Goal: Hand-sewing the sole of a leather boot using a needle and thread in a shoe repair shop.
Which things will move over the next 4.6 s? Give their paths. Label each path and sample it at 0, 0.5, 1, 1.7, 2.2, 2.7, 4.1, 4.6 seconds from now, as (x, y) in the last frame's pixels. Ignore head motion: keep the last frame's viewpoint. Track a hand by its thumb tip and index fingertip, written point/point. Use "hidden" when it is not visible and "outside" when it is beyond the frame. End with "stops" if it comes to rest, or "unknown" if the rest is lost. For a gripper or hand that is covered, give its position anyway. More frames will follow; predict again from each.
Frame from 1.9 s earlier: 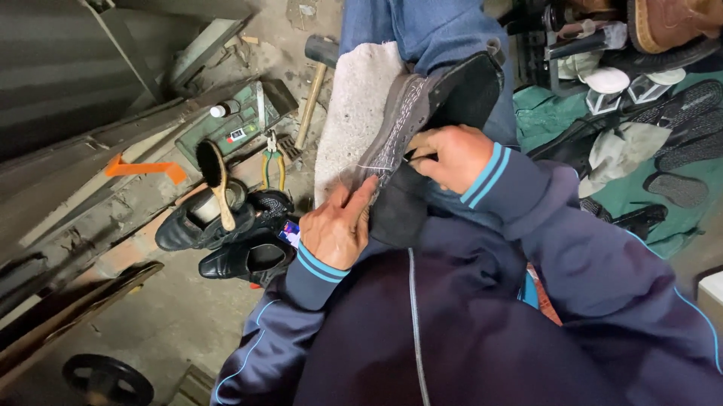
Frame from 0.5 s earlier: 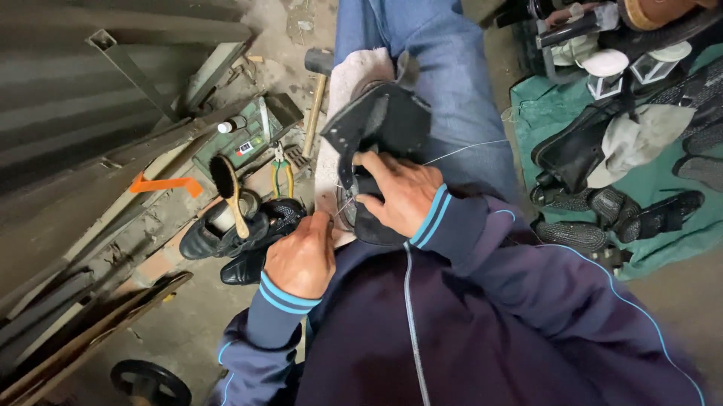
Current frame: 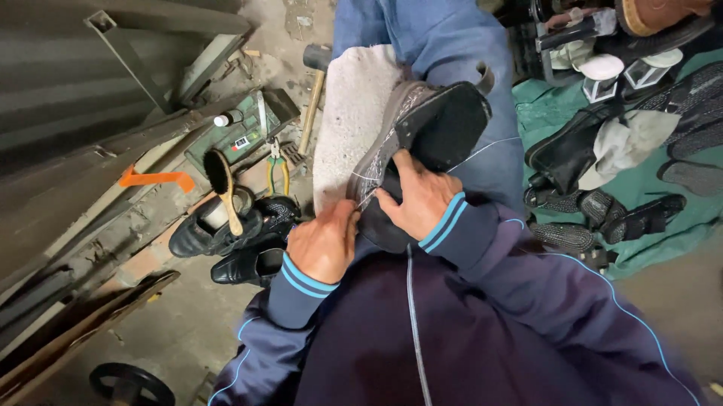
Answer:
wooden-handled sewing awl: (359, 205) (339, 209) (317, 214) (324, 214) (329, 218) (335, 226) (377, 188) (318, 218)
white sewing thread: (477, 152) (466, 158) (372, 175) (364, 179) (363, 174) (367, 175) (495, 146) (434, 161)
left hand: (358, 219)/(354, 213) (334, 248)/(340, 236) (320, 214)/(324, 209) (324, 210)/(331, 221) (361, 221)/(355, 193) (366, 224)/(366, 227) (369, 193)/(372, 161) (346, 213)/(347, 214)
right hand: (381, 193)/(399, 160) (380, 185)/(404, 169) (426, 168)/(431, 146) (375, 184)/(375, 174) (384, 183)/(380, 181) (403, 179)/(411, 156) (599, 125)/(602, 133) (451, 170)/(454, 155)

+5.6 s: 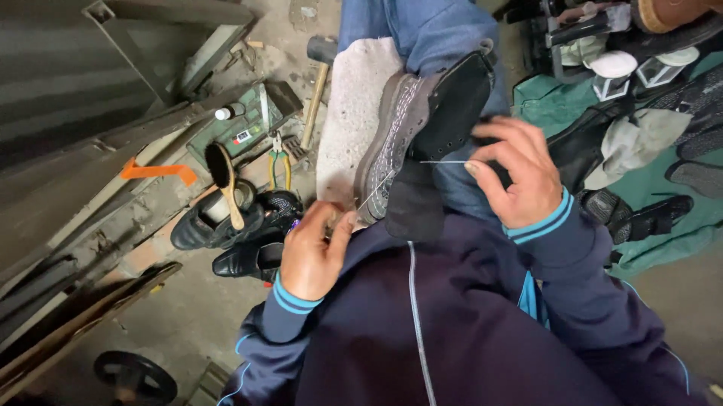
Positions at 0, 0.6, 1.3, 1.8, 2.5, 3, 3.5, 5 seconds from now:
gray-brown leather boot: (423, 130) (416, 132) (418, 136) (410, 133) (393, 151) (432, 214) (505, 266) (469, 175)
wooden-handled sewing awl: (332, 229) (385, 220) (355, 206) (349, 196) (324, 211) (334, 249) (392, 324) (330, 207)
white sewing thread: (441, 162) (441, 157) (546, 146) stops
left hand: (353, 215)/(344, 229) (371, 217)/(387, 190) (382, 210)/(351, 170) (367, 199)/(351, 171) (354, 221)/(344, 186) (366, 258)/(358, 220) (425, 321)/(431, 282) (359, 187)/(347, 154)
right hand: (470, 158)/(472, 160) (486, 94)/(490, 118) unknown

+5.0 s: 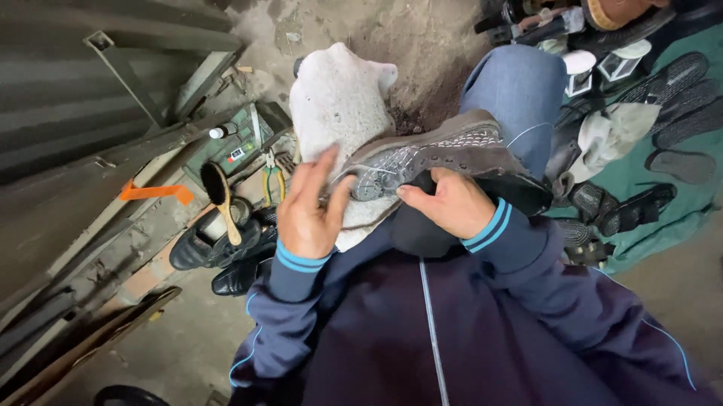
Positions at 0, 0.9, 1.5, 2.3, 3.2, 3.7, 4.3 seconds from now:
white sewing thread: (525, 131) (525, 131) (525, 131) (525, 131) (525, 131) (520, 136) (443, 198)
left hand: (350, 177)/(337, 148) (361, 218)/(380, 198) (365, 221)/(384, 192) (374, 208)/(390, 177) (358, 202)/(361, 192) (357, 201)/(356, 199) (368, 190)/(354, 202)
right hand: (395, 187)/(417, 181) (393, 182)/(408, 158) (394, 180)/(405, 152) (391, 172)/(402, 152) (434, 192)/(434, 178) (432, 210)/(437, 210) (475, 220)/(465, 221)

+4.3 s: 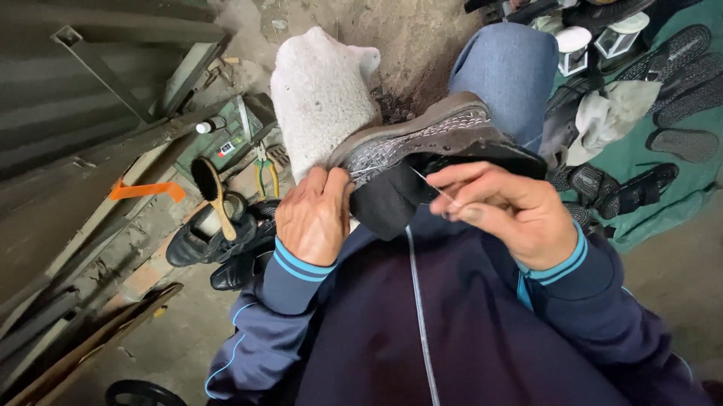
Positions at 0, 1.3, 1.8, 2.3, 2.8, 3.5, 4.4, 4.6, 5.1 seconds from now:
gray-brown leather boot: (435, 149) (428, 142) (432, 138) (442, 139) (431, 139) (433, 141) (432, 139) (425, 134) (432, 146)
wooden-handled sewing awl: hidden hidden hidden hidden hidden (269, 203) (288, 230) (284, 236) (265, 234)
white sewing thread: (434, 186) (434, 196) (426, 198) (393, 185) (347, 167) (347, 170) (336, 182) (329, 179) (338, 179)
left hand: (354, 181)/(340, 193) (366, 175)/(345, 185) (359, 167)/(342, 177) (369, 176)/(340, 179) (314, 179)/(257, 193) (292, 183)/(292, 180) (320, 223)/(308, 243) (288, 226)/(284, 264) (299, 214)/(297, 215)
right hand: (460, 209)/(450, 210) (433, 166)/(425, 164) (410, 158)/(407, 147) (419, 166)/(376, 149) (407, 167)/(365, 152) (418, 173)/(416, 165) (368, 181)/(403, 150) (366, 171)/(400, 144) (411, 202)/(423, 166)

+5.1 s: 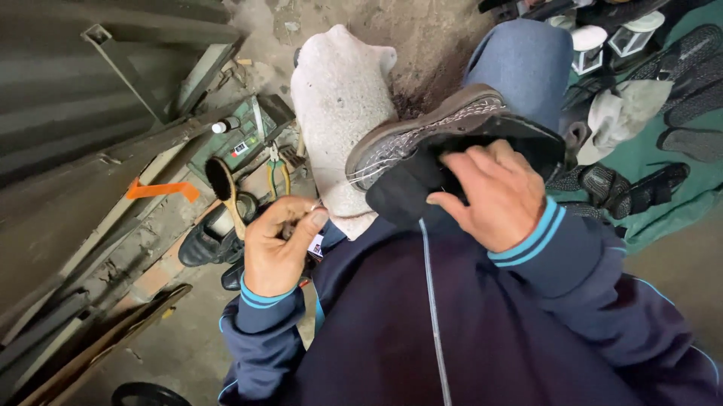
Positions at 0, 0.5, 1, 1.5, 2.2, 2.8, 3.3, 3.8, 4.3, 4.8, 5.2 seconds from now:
gray-brown leather boot: (454, 141) (459, 142) (457, 142) (459, 145) (460, 137) (458, 144) (456, 148) (461, 149) (454, 149) (453, 148) (449, 155)
wooden-handled sewing awl: (289, 228) (338, 188) (335, 190) (333, 192) (362, 198) (378, 191) (303, 210) (247, 207) (342, 199) (367, 196) (364, 206)
white sewing thread: (364, 173) (369, 159) (367, 160) (511, 150) (381, 165) (378, 160) (375, 170) (506, 168) (378, 170) (384, 172) (462, 194)
left hand: (323, 208)/(320, 209) (362, 180)/(354, 166) (360, 179)/(352, 163) (363, 178)/(358, 161) (351, 179)/(358, 164) (369, 176)/(375, 165) (332, 199)/(326, 216) (272, 189)/(283, 214) (353, 180)/(334, 205) (379, 192)/(366, 188) (374, 189)/(373, 189)
right hand: (431, 198)/(443, 161) (453, 187)/(467, 194) (443, 194)/(454, 196) unknown

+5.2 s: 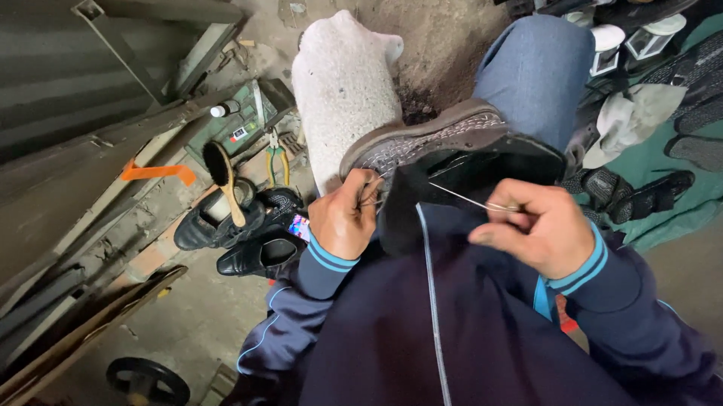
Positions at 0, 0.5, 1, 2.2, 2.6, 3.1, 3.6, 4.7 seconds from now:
wooden-handled sewing awl: (361, 203) (339, 206) (313, 211) (362, 187) (360, 182) (366, 180) (371, 179) hidden
white sewing thread: (463, 197) (473, 177) (357, 174) (370, 173) (370, 173) (370, 173) (370, 173) (506, 197)
left hand: (373, 186)/(371, 186) (358, 193)/(364, 180) (328, 193)/(319, 176) (346, 212)/(361, 191) (348, 214)/(362, 190) (351, 213)/(367, 188) (354, 212)/(372, 187) (361, 194)/(378, 164)
right hand: (473, 231)/(498, 226) (477, 189)/(502, 153) (430, 166)/(446, 162) (394, 168)/(412, 169) (402, 167)/(407, 173) (403, 162)/(400, 162) (405, 162)/(400, 155) (538, 157)/(527, 138)

